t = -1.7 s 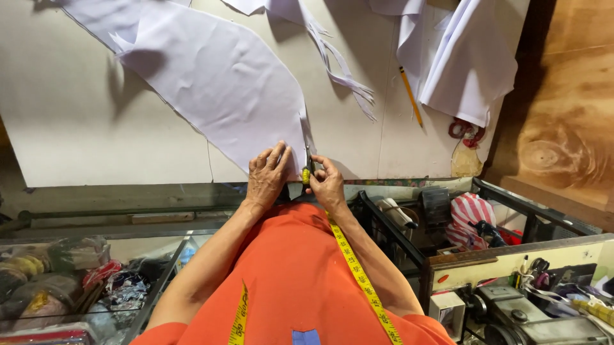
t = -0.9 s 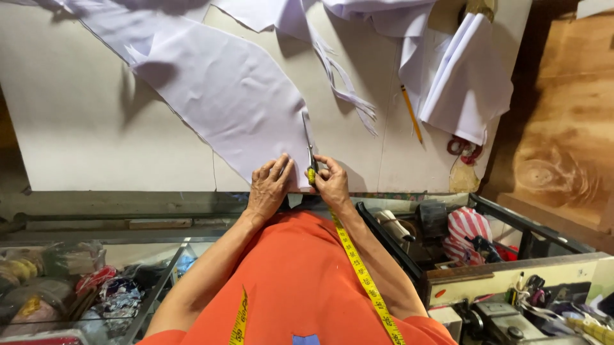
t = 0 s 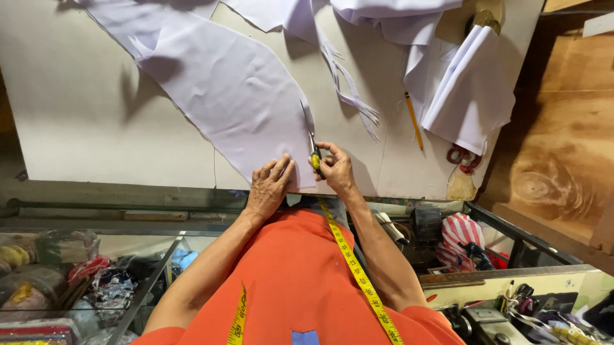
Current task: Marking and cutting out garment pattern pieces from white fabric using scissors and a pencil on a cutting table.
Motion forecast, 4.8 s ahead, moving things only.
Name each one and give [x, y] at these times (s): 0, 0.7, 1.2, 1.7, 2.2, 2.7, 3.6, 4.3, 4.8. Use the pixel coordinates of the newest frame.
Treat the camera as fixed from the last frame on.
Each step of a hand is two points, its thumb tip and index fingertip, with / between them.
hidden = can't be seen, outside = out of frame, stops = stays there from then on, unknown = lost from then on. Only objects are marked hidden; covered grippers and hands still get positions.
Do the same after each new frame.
yellow-and-black handled scissors: [313, 142] [314, 132] [313, 124] [316, 117] [400, 114] [403, 117] stops
curved white fabric pattern piece: [235, 101] [235, 101] [235, 101] [235, 101] [235, 101] [235, 101] [263, 133] [260, 147] [270, 145]
narrow white fabric trimming: hidden [311, 130] [311, 130] [311, 130] [311, 130] [332, 153] hidden hidden hidden
left hand: [289, 184]/[293, 163] [290, 183]/[293, 163] [290, 183]/[293, 164] [289, 184]/[293, 164] [302, 191]/[298, 172] [303, 190]/[298, 171] [311, 199]/[312, 197] [281, 157]/[285, 152] [221, 141]/[208, 142]
right hand: [318, 160]/[315, 144] [321, 149]/[315, 133] [321, 142]/[315, 127] [326, 134]/[319, 118] [408, 131]/[407, 128] [324, 129]/[324, 104] [339, 188]/[322, 162] [300, 176]/[295, 127] [288, 181]/[289, 180]

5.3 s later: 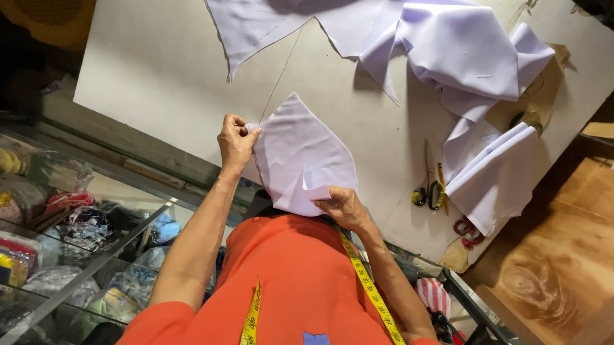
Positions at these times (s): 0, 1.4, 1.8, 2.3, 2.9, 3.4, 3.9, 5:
left hand: [259, 131]/[243, 125] [307, 172]/[302, 172] [290, 129]/[286, 130] [285, 113]/[279, 115] [286, 109]/[280, 114] [285, 108]/[278, 113] [287, 111]/[285, 108] [349, 181]/[356, 179]
right hand: [311, 202]/[311, 201] [310, 186]/[314, 183] [335, 179]/[337, 175] [338, 167]/[340, 167] [338, 165]/[341, 167] [338, 166]/[340, 165] [350, 175]/[357, 174] [416, 190]/[422, 188]

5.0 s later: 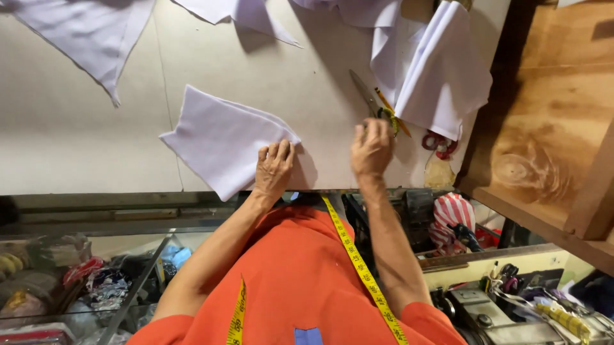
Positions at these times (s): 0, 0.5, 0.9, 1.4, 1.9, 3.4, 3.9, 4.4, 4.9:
yellow-and-black handled scissors: [372, 103] [367, 111] [349, 151] [331, 154] [327, 151] [354, 124] [345, 125] [348, 130] [348, 130]
left hand: [285, 151]/[290, 146] [288, 144]/[292, 145] [290, 143]/[289, 142] [292, 144]/[291, 143] [290, 144]/[290, 144] [230, 138]/[226, 128] [187, 111]/[181, 93] [186, 110]/[177, 97] [264, 123]/[272, 119]
right hand: [357, 129]/[362, 123] [371, 140]/[379, 120] [361, 176]/[351, 150] [352, 175]/[335, 152] [348, 168]/[329, 148] [358, 149]/[360, 138] [329, 147]/[333, 142] [280, 132]/[286, 120] [280, 134]/[280, 129]

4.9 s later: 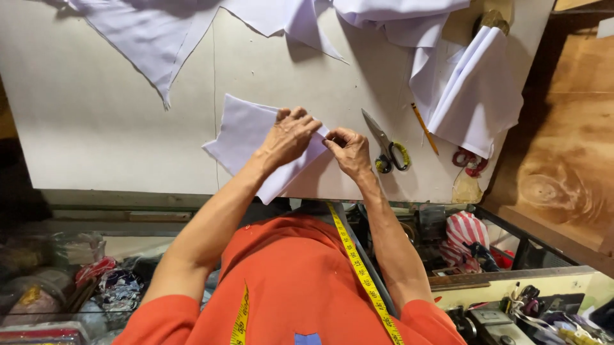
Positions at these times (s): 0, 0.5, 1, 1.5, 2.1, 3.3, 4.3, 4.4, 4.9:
yellow pencil: [425, 128] [425, 128] [425, 128] [425, 128] [416, 122] [359, 181] [322, 148] [319, 147] [334, 152]
curved white fabric pattern piece: [259, 144] [270, 135] [283, 149] [281, 134] [262, 115] [261, 120] [259, 108] stops
left hand: [306, 133]/[315, 129] [280, 149]/[293, 146] [341, 197]/[341, 184] [260, 129]/[249, 97] [336, 184]/[335, 180] [351, 182]/[345, 170] [284, 134]/[290, 134] stops
right hand: [325, 144]/[325, 139] [332, 141]/[336, 132] [340, 169]/[339, 172] [348, 169]/[351, 159] [416, 132]/[419, 127] [345, 168]/[344, 174] [318, 146]/[318, 142] [314, 145]/[315, 142] [331, 147]/[330, 145]

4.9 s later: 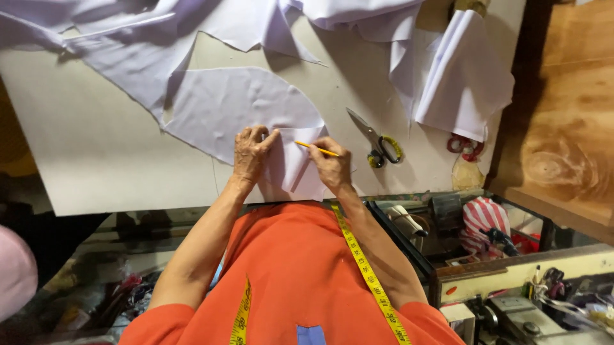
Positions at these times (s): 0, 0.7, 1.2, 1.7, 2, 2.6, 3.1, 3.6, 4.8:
yellow pencil: [319, 149] [376, 178] [394, 191] [405, 143] [405, 154] stops
curved white fabric pattern piece: [246, 115] [253, 121] [254, 122] [251, 119] [266, 131] [274, 135] [306, 157] [336, 152] [449, 86]
left hand: [271, 140]/[277, 135] [345, 168]/[347, 166] [344, 163]/[346, 157] [207, 122]/[195, 119] [226, 126]/[218, 123] [221, 139]/[221, 115] [287, 145]/[273, 132] [349, 148]/[348, 132] [452, 69]/[441, 67]
right hand: [313, 145]/[312, 143] [373, 173]/[371, 173] [392, 180]/[384, 190] [404, 153]/[411, 145] [338, 154]/[340, 146] [329, 184]/[342, 182] [353, 210]/[357, 209] [394, 213]/[395, 211] [490, 206]/[491, 210]

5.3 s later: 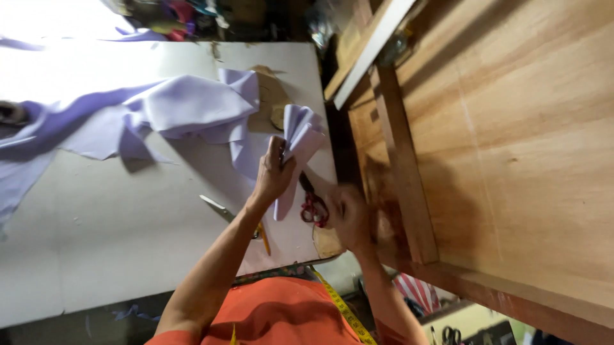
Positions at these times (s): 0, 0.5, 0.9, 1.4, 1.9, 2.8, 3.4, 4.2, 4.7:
folded stack of white fabric pieces: [296, 153] [221, 227] [147, 300] [22, 342] outside outside [41, 278] [107, 239] [105, 195]
left hand: [290, 160]/[285, 148] [211, 222]/[209, 198] [111, 262]/[138, 252] outside/[17, 289] outside outside outside [115, 273]/[111, 250] [36, 279]/[15, 265]
right hand: [324, 194]/[335, 203] [196, 203]/[205, 183] [48, 289]/[74, 274] outside outside outside [39, 284]/[63, 285] [92, 236]/[93, 249] [77, 207]/[98, 196]

